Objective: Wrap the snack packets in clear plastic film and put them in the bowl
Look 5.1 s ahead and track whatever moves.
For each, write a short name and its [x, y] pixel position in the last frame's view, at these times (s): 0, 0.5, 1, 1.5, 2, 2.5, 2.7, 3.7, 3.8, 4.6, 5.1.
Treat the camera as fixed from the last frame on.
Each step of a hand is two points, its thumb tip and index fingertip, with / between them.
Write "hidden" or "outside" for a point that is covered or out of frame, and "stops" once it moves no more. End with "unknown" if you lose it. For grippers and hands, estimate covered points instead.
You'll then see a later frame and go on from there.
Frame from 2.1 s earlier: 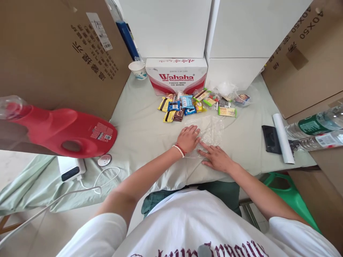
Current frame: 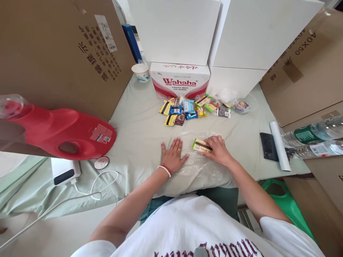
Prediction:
green-edged cracker packet: [203, 147] [199, 153] stops
green-edged cracker packet: [210, 107] [210, 107] [208, 109] [215, 112] [200, 152] [200, 152] [200, 152] [200, 152] [200, 152] [197, 150] [201, 152]
clear plastic bowl: [241, 106] [241, 106] [241, 106] [241, 106] [241, 106] [241, 106] [241, 106] [226, 98] [220, 100] [224, 101] [224, 101]
right hand: [201, 154]/[202, 143] [216, 114]/[214, 108] [211, 112]/[209, 111] [211, 119]/[211, 112] [222, 112]/[225, 110] unknown

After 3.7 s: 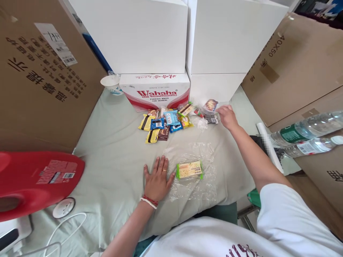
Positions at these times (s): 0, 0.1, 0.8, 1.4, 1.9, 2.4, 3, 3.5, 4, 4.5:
left hand: [173, 173]/[169, 159] [173, 173]/[169, 159] [167, 176]/[168, 163] [167, 180]/[168, 165] [171, 184]/[169, 167] [171, 184]/[170, 166] [171, 184]/[169, 167] [172, 190]/[168, 169] [166, 190]/[171, 175] [170, 207]/[175, 181]
right hand: [220, 114]/[215, 113] [214, 116]/[208, 113] [193, 178]/[187, 163] [200, 177]/[193, 164] [201, 175]/[199, 166] [192, 169]/[191, 159] [193, 177]/[190, 166] [194, 178]/[191, 166] [198, 185]/[195, 172] [213, 183]/[209, 183]

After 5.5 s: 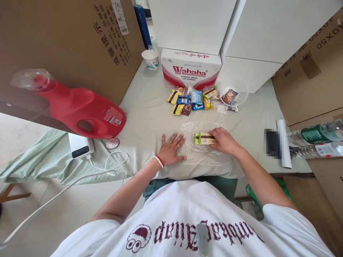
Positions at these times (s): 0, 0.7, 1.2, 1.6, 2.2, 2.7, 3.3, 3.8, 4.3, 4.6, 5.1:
clear plastic film sheet: [203, 146] [202, 146] [201, 149] [201, 149] [201, 145] [201, 138] [202, 137] [201, 140] [205, 141] [210, 140] [204, 140]
green-edged cracker packet: [205, 138] [203, 141] [197, 143] [199, 143] [202, 143] [202, 143] [203, 140] [199, 141] [198, 141] [202, 138] [202, 140]
left hand: [186, 157]/[186, 139] [180, 147]/[186, 143] [182, 147]/[187, 141] [182, 147]/[187, 141] [180, 165]/[185, 151] [179, 135]/[178, 134] [197, 146]/[204, 141] [177, 134]/[178, 128] [189, 140]/[187, 138] [196, 140]/[197, 136] [198, 144]/[202, 137]
right hand: [211, 145]/[207, 135] [216, 152]/[213, 148] [201, 147]/[200, 140] [205, 146]/[202, 140] [213, 167]/[211, 160] [218, 138]/[216, 138] [203, 129]/[201, 126] [206, 147]/[195, 144] [204, 146]/[195, 145] [203, 148]/[194, 145] [216, 142]/[216, 141]

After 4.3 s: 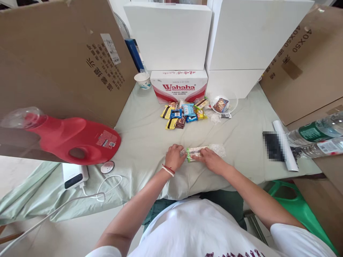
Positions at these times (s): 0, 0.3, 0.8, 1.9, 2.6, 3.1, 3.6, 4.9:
clear plastic film sheet: [203, 153] [208, 150] [201, 151] [194, 148] [206, 152] [216, 103] [245, 103] [245, 103]
green-edged cracker packet: [196, 153] [199, 150] [200, 151] [193, 148] [206, 152] [216, 103] [245, 103] [245, 103]
clear plastic bowl: [223, 103] [223, 103] [223, 103] [223, 103] [223, 103] [223, 103] [219, 103] [245, 106]
left hand: [186, 153]/[184, 151] [193, 153]/[194, 148] [196, 157]/[200, 148] [190, 152]/[186, 141] [205, 145]/[203, 144] [172, 167]/[174, 167] [160, 174]/[163, 171] [164, 182]/[169, 187]
right hand: [202, 158]/[193, 158] [201, 161]/[192, 158] [214, 152]/[215, 151] [197, 153]/[197, 148] [209, 148]/[209, 145] [219, 97]/[224, 94] [220, 116]/[217, 115] [225, 120]/[223, 119]

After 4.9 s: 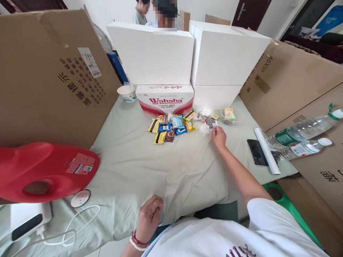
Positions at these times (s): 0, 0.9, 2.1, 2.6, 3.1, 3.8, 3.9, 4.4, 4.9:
clear plastic film sheet: [204, 128] [189, 162] [189, 155] [192, 160] [188, 161] [187, 168] [185, 169] [187, 161] [189, 163]
left hand: [155, 207]/[160, 213] [180, 160]/[179, 162] [166, 181]/[174, 177] [178, 174]/[172, 177] [177, 177]/[171, 171] [159, 180]/[161, 179] [161, 165]/[160, 164] [169, 152]/[168, 153] [184, 168]/[182, 157]
right hand: [213, 130]/[212, 129] [204, 171]/[204, 172] [211, 162]/[210, 169] [222, 172]/[217, 176] [188, 166]/[186, 161] [199, 185]/[188, 164] [198, 186]/[187, 164] [198, 182]/[190, 160] [198, 177]/[191, 158]

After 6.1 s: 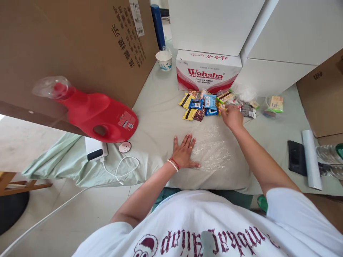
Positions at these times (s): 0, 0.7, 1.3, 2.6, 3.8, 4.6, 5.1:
clear plastic film sheet: [212, 148] [212, 148] [212, 148] [208, 141] [216, 142] [203, 137] [311, 105]
light blue snack packet: [210, 101] [215, 143] [208, 147] [207, 145] [206, 139] [201, 137] [311, 105]
left hand: [201, 165]/[195, 139] [200, 165]/[196, 138] [195, 150]/[194, 137] [186, 133]/[184, 129] [207, 150]/[212, 142] [180, 163]/[185, 159] [178, 164]/[182, 159]
right hand: [222, 109]/[224, 109] [217, 148]/[211, 133] [213, 153]/[212, 142] [216, 128]/[216, 121] [226, 149]/[224, 142] [201, 142]/[199, 136] [322, 98]/[320, 94]

